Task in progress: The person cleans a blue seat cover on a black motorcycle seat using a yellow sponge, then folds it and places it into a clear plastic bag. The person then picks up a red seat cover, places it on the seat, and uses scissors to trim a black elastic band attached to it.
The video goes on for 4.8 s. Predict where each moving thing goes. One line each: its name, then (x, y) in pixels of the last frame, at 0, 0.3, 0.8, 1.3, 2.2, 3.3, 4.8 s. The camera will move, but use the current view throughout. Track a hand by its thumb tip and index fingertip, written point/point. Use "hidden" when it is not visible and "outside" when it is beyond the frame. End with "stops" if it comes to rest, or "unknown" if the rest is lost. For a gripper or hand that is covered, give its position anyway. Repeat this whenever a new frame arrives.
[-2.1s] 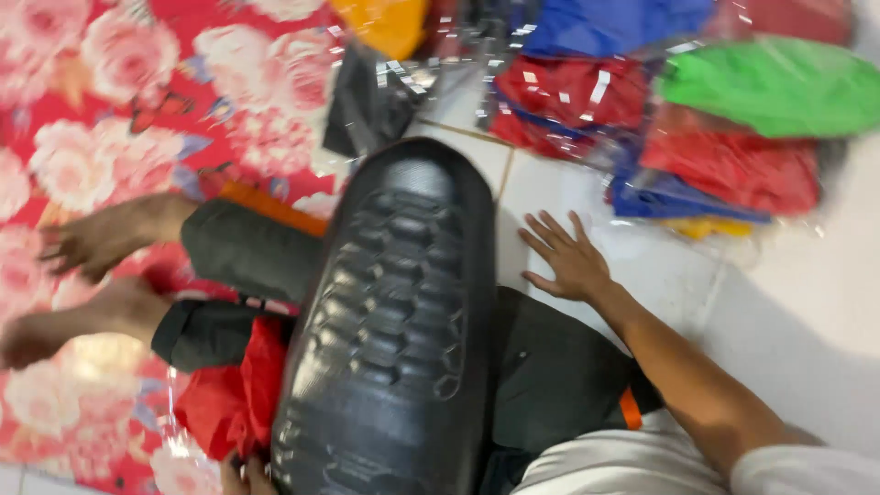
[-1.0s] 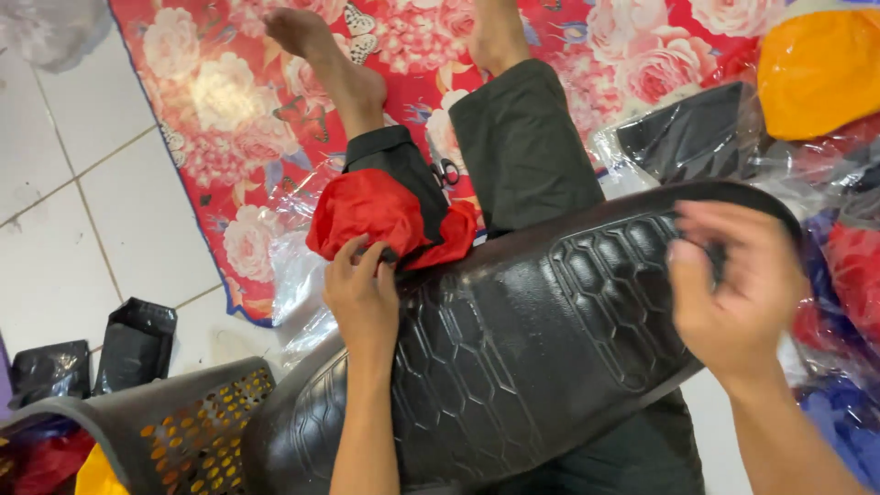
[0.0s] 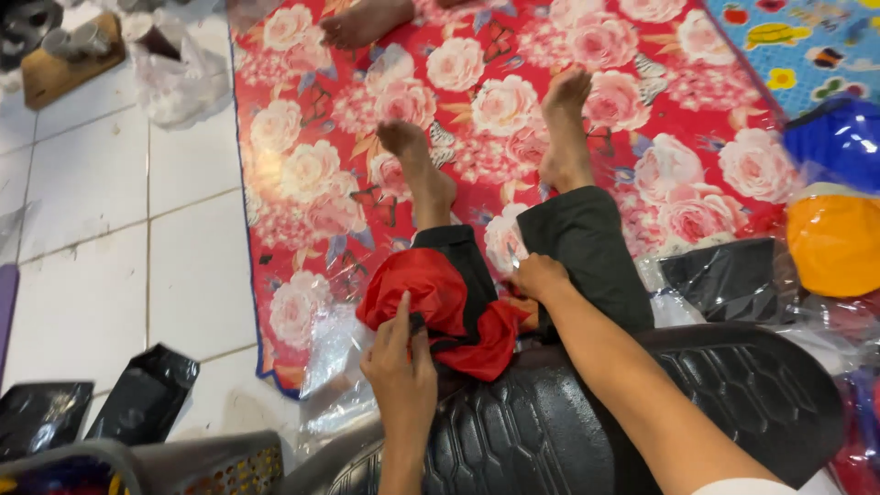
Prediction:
red seat cover with black elastic band: (433, 305) (424, 294) (420, 288) (403, 262) (373, 274) (379, 259) (398, 286)
black-handled scissors: (513, 281) (514, 281) (540, 267) (499, 229) (471, 258) (471, 249) (471, 270)
left hand: (423, 336)/(407, 293) (441, 282)/(413, 242) (449, 280)/(427, 254) (429, 273)/(394, 252) (408, 287)/(405, 275) (419, 280)/(419, 262) (446, 308)/(433, 274)
right hand: (507, 278)/(523, 276) (517, 294)/(531, 277) (551, 278)/(564, 268) (500, 243)/(510, 225) (495, 299)/(488, 250) (499, 279)/(486, 242) (467, 293)/(460, 258)

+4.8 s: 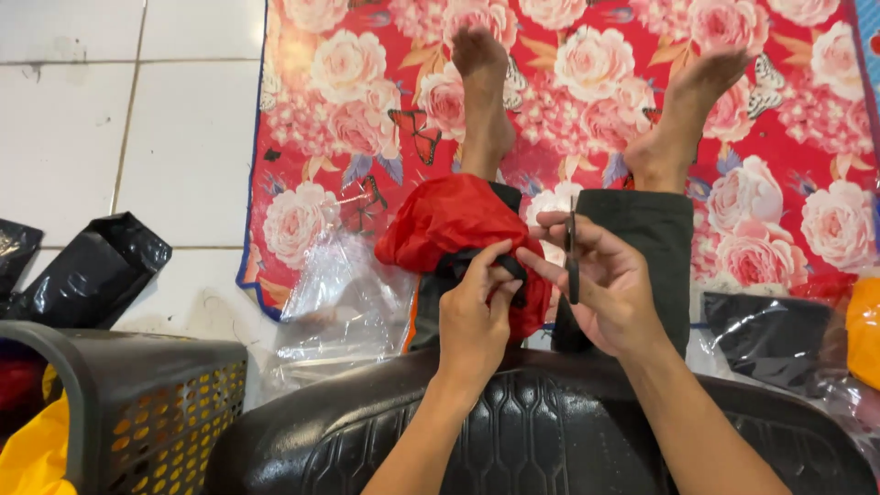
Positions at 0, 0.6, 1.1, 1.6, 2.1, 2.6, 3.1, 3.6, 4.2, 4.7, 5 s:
red seat cover with black elastic band: (461, 237) (463, 231) (466, 231) (475, 247) (469, 234) (460, 237) (460, 231) (440, 214) (439, 203) (433, 200) (433, 197)
black-handled scissors: (572, 250) (581, 227) (578, 249) (593, 247) (635, 213) (579, 253) (560, 241) (532, 259) (499, 266) stops
left hand: (508, 278)/(509, 236) (511, 284)/(520, 236) (506, 280)/(510, 260) (533, 313)/(512, 294) (530, 260)/(514, 258) (505, 256)/(505, 248) (496, 248)/(499, 240) (475, 241)/(464, 225) (461, 238)/(449, 218) (459, 233)/(450, 215) (464, 231)/(451, 216)
right hand: (558, 276)/(553, 230) (578, 262)/(558, 221) (572, 275)/(560, 236) (590, 279)/(578, 241) (597, 242)/(609, 196) (597, 290)/(599, 244) (587, 275)/(586, 226) (558, 302)/(552, 254) (513, 311)/(522, 274) (514, 307)/(518, 272) (514, 309)/(517, 279)

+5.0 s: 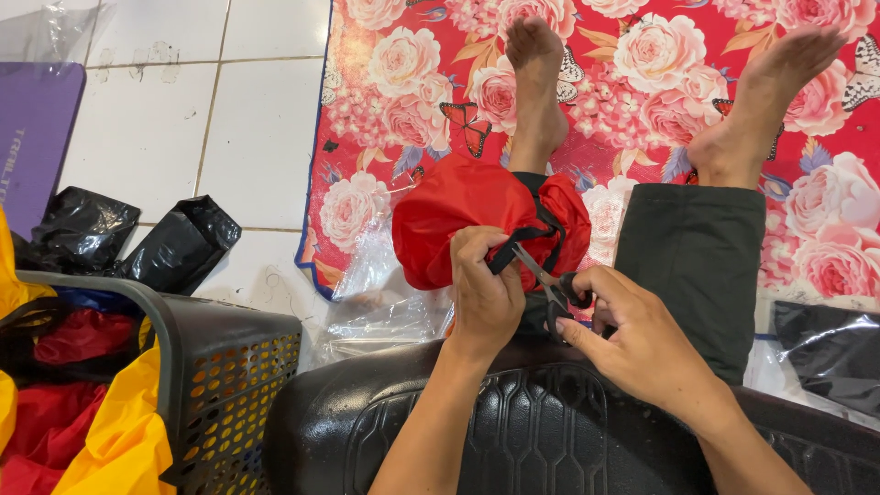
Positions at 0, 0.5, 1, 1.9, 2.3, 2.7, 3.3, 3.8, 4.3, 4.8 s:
red seat cover with black elastic band: (484, 214) (481, 217) (482, 221) (512, 230) (500, 237) (502, 232) (484, 226) (487, 223) (477, 222) (469, 217)
black-handled scissors: (549, 283) (546, 286) (550, 290) (619, 269) (615, 296) (607, 298) (597, 288) (602, 269) (574, 280) (566, 276)
left hand: (515, 249)/(501, 237) (515, 250)/(499, 241) (510, 245)/(509, 244) (566, 279)/(555, 259) (554, 270)/(536, 255) (553, 261)/(532, 249) (550, 263)/(530, 249) (538, 253)/(518, 243) (527, 258)/(512, 240) (515, 256)/(505, 236)
right hand: (567, 332)/(571, 301) (560, 331)/(577, 303) (552, 319)/(575, 303) (637, 308)/(640, 275) (642, 336)/(657, 294) (638, 335)/(644, 290) (624, 330)/(636, 285) (622, 309)/(629, 266) (599, 319)/(607, 270) (589, 314)/(595, 269)

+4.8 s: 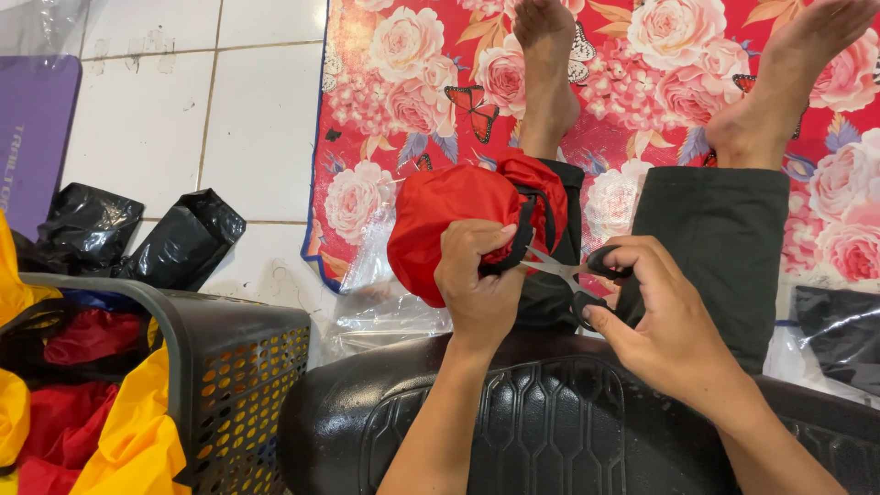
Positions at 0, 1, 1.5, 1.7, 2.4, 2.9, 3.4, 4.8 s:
red seat cover with black elastic band: (472, 214) (461, 214) (466, 212) (470, 212) (471, 216) (468, 218) (468, 220) (516, 253)
black-handled scissors: (573, 275) (565, 285) (576, 270) (576, 270) (576, 268) (574, 269) (575, 269) (662, 298)
left hand: (520, 254)/(510, 235) (523, 248)/(508, 230) (516, 247)/(510, 232) (519, 251)/(513, 233) (528, 251)/(517, 235) (526, 242)/(516, 237) (523, 241)/(514, 239) (589, 292)/(569, 289)
right hand: (597, 315)/(605, 268) (593, 323)/(601, 269) (595, 310)/(608, 265) (596, 310)/(603, 268) (595, 302)/(603, 265) (582, 289)/(598, 270) (580, 286)/(599, 269) (624, 334)/(609, 307)

